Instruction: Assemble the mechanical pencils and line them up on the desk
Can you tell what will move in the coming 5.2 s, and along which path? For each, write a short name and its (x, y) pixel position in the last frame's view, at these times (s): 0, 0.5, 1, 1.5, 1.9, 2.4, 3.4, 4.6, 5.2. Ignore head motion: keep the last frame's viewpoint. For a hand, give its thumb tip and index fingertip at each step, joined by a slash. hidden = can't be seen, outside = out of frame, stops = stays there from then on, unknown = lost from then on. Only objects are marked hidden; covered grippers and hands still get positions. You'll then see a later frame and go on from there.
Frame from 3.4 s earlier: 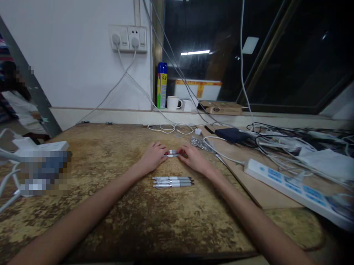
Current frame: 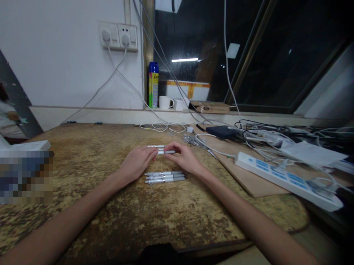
white mechanical pencil with grey grip: (161, 152) (161, 152) (161, 154) (159, 153) (158, 149) (153, 151) (150, 149) (148, 147) (145, 147)
left hand: (158, 153)/(157, 159) (157, 152)/(156, 162) (158, 153)/(154, 167) (158, 153)/(160, 159) (154, 152)/(163, 149) (153, 154)/(159, 151) (149, 150)/(153, 147) (147, 149)/(150, 147) (146, 147)/(150, 145)
right hand: (164, 155)/(164, 152) (166, 155)/(164, 152) (166, 156)/(165, 156) (169, 152)/(168, 150) (174, 145)/(171, 144) (170, 146)/(169, 152) (179, 138)/(178, 147) (175, 143)/(175, 142) (178, 139)/(175, 146)

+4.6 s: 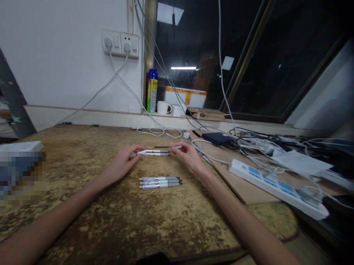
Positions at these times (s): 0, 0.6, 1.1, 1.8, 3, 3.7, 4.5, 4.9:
right hand: (171, 148)/(171, 147) (174, 144)/(172, 152) (174, 143)/(172, 153) (174, 143)/(172, 152) (172, 147)/(170, 153) (163, 155)/(162, 155) (172, 147)/(171, 146) (171, 147)/(170, 147)

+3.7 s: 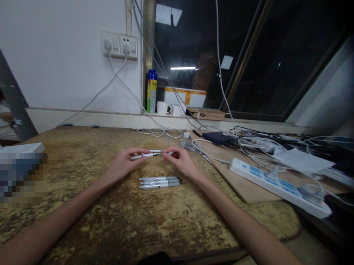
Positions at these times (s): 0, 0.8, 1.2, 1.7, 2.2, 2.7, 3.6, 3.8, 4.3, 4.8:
right hand: (163, 155)/(162, 155) (172, 147)/(170, 146) (171, 147)/(170, 147) (163, 152)/(163, 151) (160, 156)/(159, 154) (163, 152)/(159, 152) (163, 153)/(159, 153) (163, 152)/(159, 154) (163, 154)/(159, 154) (161, 155)/(158, 154)

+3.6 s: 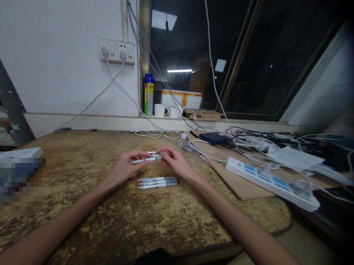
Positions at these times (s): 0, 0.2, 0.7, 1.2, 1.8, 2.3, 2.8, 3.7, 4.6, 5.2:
white mechanical pencil with grey grip: (152, 159) (151, 159) (151, 159) (151, 160) (149, 158) (154, 162) (172, 153) (178, 153) stops
left hand: (151, 162)/(152, 158) (151, 161)/(153, 158) (151, 161)/(152, 158) (152, 161)/(154, 159) (150, 158)/(147, 151) (157, 164)/(160, 161) (148, 155)/(150, 157) (146, 155)/(148, 157) (142, 160)/(145, 161) (142, 161)/(145, 163)
right hand: (161, 154)/(157, 154) (161, 154)/(157, 155) (160, 156)/(157, 155) (159, 156)/(156, 156) (157, 158)/(153, 157) (157, 153)/(157, 155) (182, 135)/(181, 138) (189, 136)/(189, 142) (189, 135)/(185, 137) (188, 135)/(186, 136)

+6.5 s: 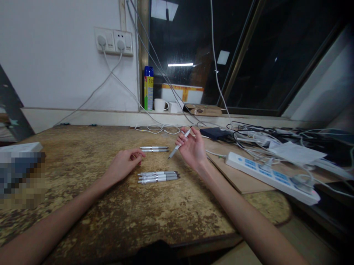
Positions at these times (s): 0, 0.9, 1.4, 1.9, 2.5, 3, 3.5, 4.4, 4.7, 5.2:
white mechanical pencil with grey grip: (179, 144) (177, 146) (179, 144) (178, 146) (178, 146) (176, 142) (153, 155) (156, 169) stops
left hand: (142, 157)/(145, 158) (142, 158)/(145, 159) (142, 157)/(145, 159) (143, 158)/(146, 158) (142, 158)/(145, 159) (146, 155)/(149, 149) (150, 156)/(152, 154) (146, 170)/(147, 170) (145, 170)/(148, 171) (146, 161)/(148, 165)
right hand: (191, 128)/(186, 130) (189, 129)/(185, 129) (190, 128)/(186, 129) (189, 128)/(185, 130) (189, 129)/(186, 131) (172, 138)/(173, 133) (159, 153)/(157, 156) (167, 170)/(166, 171) (167, 171)/(167, 172) (171, 154)/(166, 156)

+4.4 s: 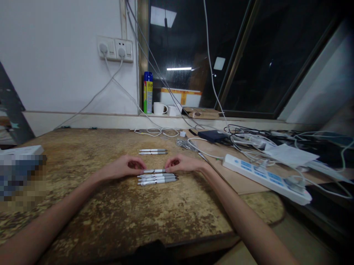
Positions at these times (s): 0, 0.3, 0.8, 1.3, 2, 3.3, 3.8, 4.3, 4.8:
white mechanical pencil with grey grip: (153, 153) (153, 153) (153, 153) (153, 153) (150, 154) (147, 155) (147, 156) (147, 157) (149, 154)
left hand: (146, 172)/(146, 172) (145, 172)/(147, 173) (145, 164)/(148, 167) (139, 159)/(143, 162) (139, 160)/(145, 153) (139, 157)/(140, 159) (139, 156)/(138, 167) (141, 156)/(137, 168) (142, 156)/(143, 159)
right hand: (165, 172)/(165, 173) (166, 173)/(165, 174) (170, 157)/(165, 159) (169, 156)/(165, 152) (162, 155)/(162, 155) (161, 157)/(156, 158) (160, 156)/(155, 157) (160, 155)/(156, 156) (157, 156)/(157, 155)

